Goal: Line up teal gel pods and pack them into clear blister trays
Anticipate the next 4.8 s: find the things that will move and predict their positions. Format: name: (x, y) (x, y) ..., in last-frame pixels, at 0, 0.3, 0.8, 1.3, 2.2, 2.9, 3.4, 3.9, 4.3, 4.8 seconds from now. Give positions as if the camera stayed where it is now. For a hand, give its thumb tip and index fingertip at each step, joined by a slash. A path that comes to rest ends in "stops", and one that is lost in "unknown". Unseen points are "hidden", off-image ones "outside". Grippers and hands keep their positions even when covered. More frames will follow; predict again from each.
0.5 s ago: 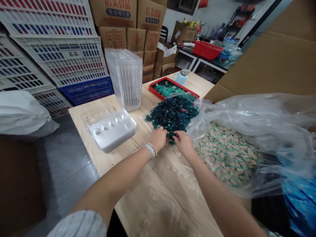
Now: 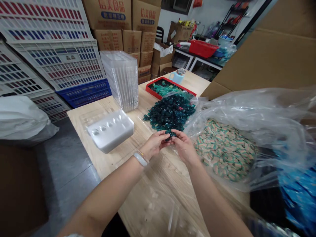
teal gel pod: (168, 135) (169, 140) (169, 150) (164, 162) (150, 169) (147, 174) (148, 183) (149, 186) (141, 182) (141, 159)
left hand: (171, 135)/(170, 134) (171, 143)/(173, 141) (165, 148)/(165, 151) (160, 169)/(160, 171) (148, 172)/(151, 171) (147, 179)/(149, 181) (145, 184)/(146, 187) (144, 187)/(143, 192) (143, 184)/(143, 189) (132, 171)/(133, 164)
right hand: (173, 137)/(173, 131) (172, 142)/(171, 138) (171, 150)/(170, 149) (172, 149)/(171, 149) (149, 172)/(143, 164) (149, 179)/(146, 179) (150, 186)/(148, 188) (151, 183)/(154, 188) (145, 188)/(141, 182) (141, 161)/(140, 161)

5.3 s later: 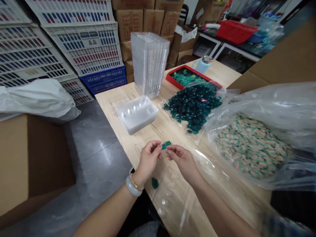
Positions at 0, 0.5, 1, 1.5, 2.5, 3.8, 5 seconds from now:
teal gel pod: (155, 183) (154, 181) (163, 174) (166, 170) (171, 172) (157, 152) (157, 153)
teal gel pod: hidden hidden hidden hidden hidden (148, 154) (165, 158)
left hand: (161, 146)/(160, 143) (151, 160)/(152, 156) (162, 172)/(167, 170) (162, 169)/(168, 166) (168, 173)/(176, 168) (149, 157)/(150, 150) (154, 166)/(152, 174)
right hand: (168, 152)/(166, 151) (156, 182)/(157, 184) (166, 171)/(162, 175) (170, 174)/(166, 170) (173, 173)/(170, 174) (158, 154)/(156, 152) (164, 160)/(162, 158)

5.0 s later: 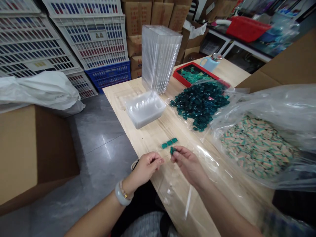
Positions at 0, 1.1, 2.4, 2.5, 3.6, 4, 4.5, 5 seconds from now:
teal gel pod: hidden hidden hidden hidden (202, 130) (195, 143) (155, 151) hidden
left hand: (162, 158)/(159, 165) (216, 116)/(221, 114) (200, 114)/(201, 112) (200, 116)/(201, 114) (204, 131)/(204, 129) (192, 116)/(190, 114) (157, 136)/(153, 140) (176, 156)/(175, 153)
right hand: (172, 153)/(170, 150) (216, 146)/(214, 139) (304, 39)/(275, 62) (240, 79)/(235, 86) (202, 133)/(200, 129) (196, 146)/(195, 143) (157, 153)/(156, 151) (175, 161)/(170, 152)

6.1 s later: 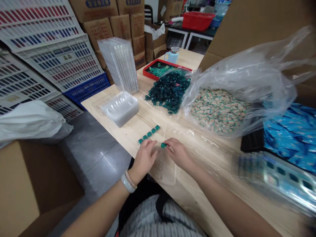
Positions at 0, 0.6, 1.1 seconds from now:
teal gel pod: (163, 145) (159, 140) (159, 140)
left hand: (159, 152)/(160, 144) (158, 115)/(160, 112) (163, 104)/(164, 104)
right hand: (165, 148)/(161, 147) (166, 128)/(165, 126) (170, 107)/(169, 108)

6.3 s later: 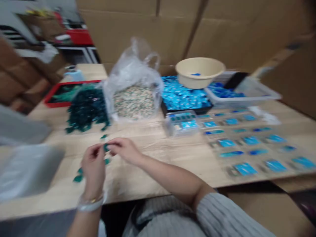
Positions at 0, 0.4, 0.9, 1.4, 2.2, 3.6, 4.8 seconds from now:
teal gel pod: (106, 147) (108, 161) (102, 173) stops
teal gel pod: hidden hidden hidden hidden (95, 145) (97, 186) (99, 181)
left hand: (103, 146)/(102, 145) (78, 173)/(84, 173) (102, 190)/(97, 178) (91, 144)/(93, 142) (90, 142)/(97, 146) (89, 188)/(95, 188) (94, 128)/(94, 127)
right hand: (105, 148)/(102, 148) (109, 161)/(105, 162) (102, 175)/(100, 174) (102, 132)/(99, 132) (98, 142)/(99, 143) (102, 184)/(98, 185) (100, 124)/(99, 124)

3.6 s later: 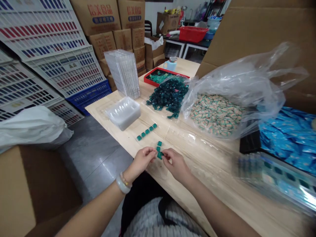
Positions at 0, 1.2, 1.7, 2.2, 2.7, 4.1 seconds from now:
teal gel pod: hidden hidden hidden (174, 109) (164, 147) (155, 162)
left hand: (156, 152)/(157, 155) (167, 110)/(167, 110) (172, 109)/(170, 110) (177, 108)/(175, 113) (165, 144)/(161, 153) (155, 166)/(156, 164)
right hand: (163, 157)/(160, 156) (173, 111)/(172, 111) (176, 112)/(174, 111) (175, 112)/(173, 112) (167, 149)/(163, 148) (162, 156)/(157, 154)

